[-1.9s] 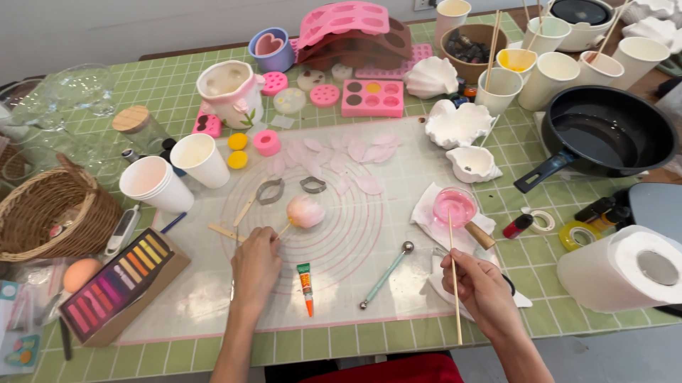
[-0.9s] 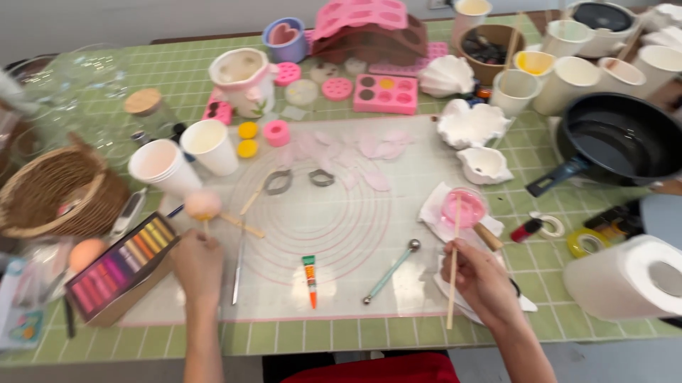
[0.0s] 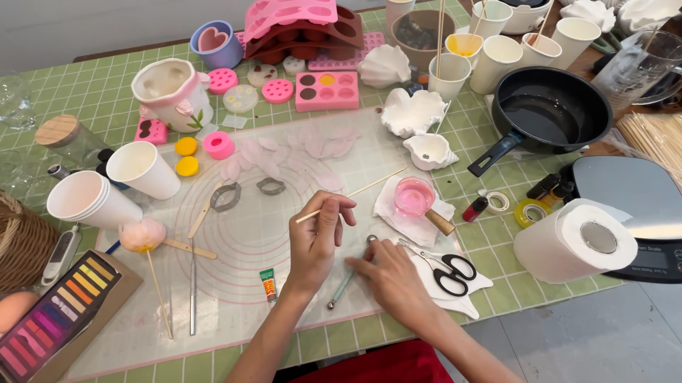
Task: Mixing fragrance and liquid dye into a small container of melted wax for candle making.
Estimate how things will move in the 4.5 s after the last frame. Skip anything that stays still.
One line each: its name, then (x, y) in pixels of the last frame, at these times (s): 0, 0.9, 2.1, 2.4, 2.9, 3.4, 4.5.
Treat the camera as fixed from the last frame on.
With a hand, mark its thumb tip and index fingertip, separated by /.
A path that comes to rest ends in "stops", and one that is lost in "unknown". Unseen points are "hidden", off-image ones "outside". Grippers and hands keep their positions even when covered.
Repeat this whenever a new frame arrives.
wooden stirring skewer: (352, 195) (342, 197) (346, 181) (377, 125) (522, 47) (512, 74) (501, 82)
small glass cup with wooden handle: (415, 198) (415, 198) (424, 187) (461, 154) (586, 84) (565, 93) (552, 92)
left hand: (335, 201)/(353, 210) (321, 199)/(341, 209) (317, 184)/(341, 195) (328, 121)/(359, 139) (481, 32)/(505, 52) (474, 62)/(492, 76) (473, 69)/(491, 82)
right hand: (367, 275)/(350, 259) (446, 229)/(444, 213) (452, 214)/(434, 226) (504, 185)/(479, 200) (615, 106)/(588, 125) (582, 105)/(568, 127) (571, 108)/(564, 125)

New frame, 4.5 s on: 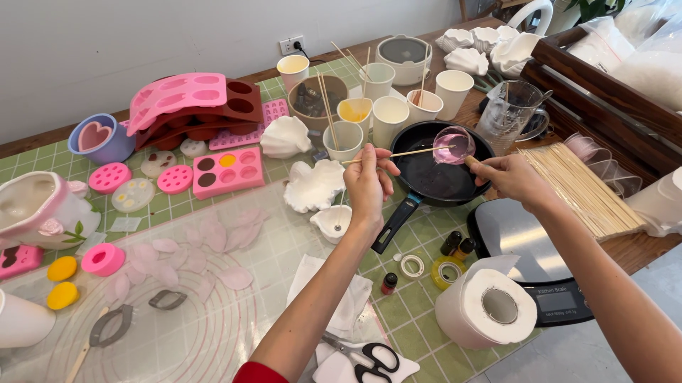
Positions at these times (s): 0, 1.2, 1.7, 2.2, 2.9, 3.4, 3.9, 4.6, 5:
wooden stirring skewer: (396, 155) (397, 155) (396, 157) (394, 157) (403, 155) (387, 162) (229, 193) (201, 256) (213, 242)
small glass cup with wooden handle: (453, 147) (450, 147) (449, 148) (449, 147) (450, 141) (460, 141) (357, 259) (337, 264) (326, 271)
left hand: (367, 146)/(388, 156) (365, 147)/(386, 157) (364, 149)/(386, 159) (362, 150)/(384, 160) (382, 148)/(398, 163) (368, 153)/(386, 168) (166, 218)/(217, 221) (133, 278)/(188, 283) (147, 265)/(198, 269)
right hand: (472, 164)/(471, 176) (473, 166)/(473, 167) (474, 168)/(476, 162) (473, 168)/(481, 158) (476, 161)/(475, 162) (481, 152)/(472, 167) (394, 264)/(394, 288) (359, 283)/(375, 301) (433, 215)/(428, 206)

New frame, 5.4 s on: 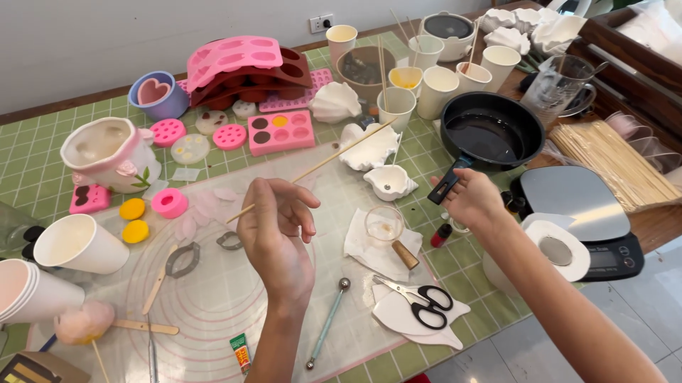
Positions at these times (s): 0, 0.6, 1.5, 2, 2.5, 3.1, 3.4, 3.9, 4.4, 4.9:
wooden stirring skewer: (311, 170) (301, 166) (283, 170) (278, 169) stops
black saucepan: (491, 132) (492, 131) (474, 131) (437, 168) (439, 171) (433, 172) (432, 172) stops
left hand: (254, 185)/(292, 195) (244, 180)/(282, 190) (216, 189)/(261, 196) (209, 189)/(252, 196) stops
right hand: (460, 170)/(450, 172) (479, 167)/(473, 176) (518, 204)/(510, 223) (505, 252)/(506, 280) (502, 259)/(503, 286) (498, 259)/(499, 286) (497, 261)/(500, 290) (494, 263)/(504, 294) (497, 267)/(509, 298) (498, 267)/(515, 301)

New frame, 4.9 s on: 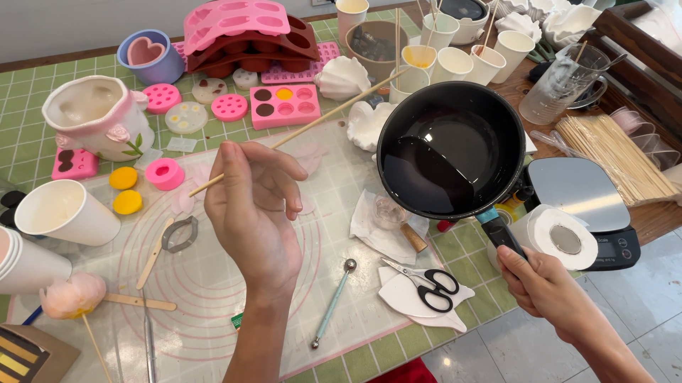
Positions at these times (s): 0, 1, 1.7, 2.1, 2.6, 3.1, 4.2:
black saucepan: (451, 150) (451, 145) (449, 144) (448, 144) (451, 143) (456, 143) (528, 94)
left hand: (221, 151)/(267, 161) (231, 144)/(274, 155) (229, 144)/(272, 158) (227, 144)/(271, 157) (224, 144)/(268, 155) (219, 144)/(265, 155) (269, 204)/(279, 208)
right hand: (504, 249)/(518, 283) (504, 244)/(516, 277) (504, 243)/(513, 276) (504, 243)/(513, 277) (508, 240)/(516, 273) (513, 233)/(521, 266) (592, 177)/(590, 199)

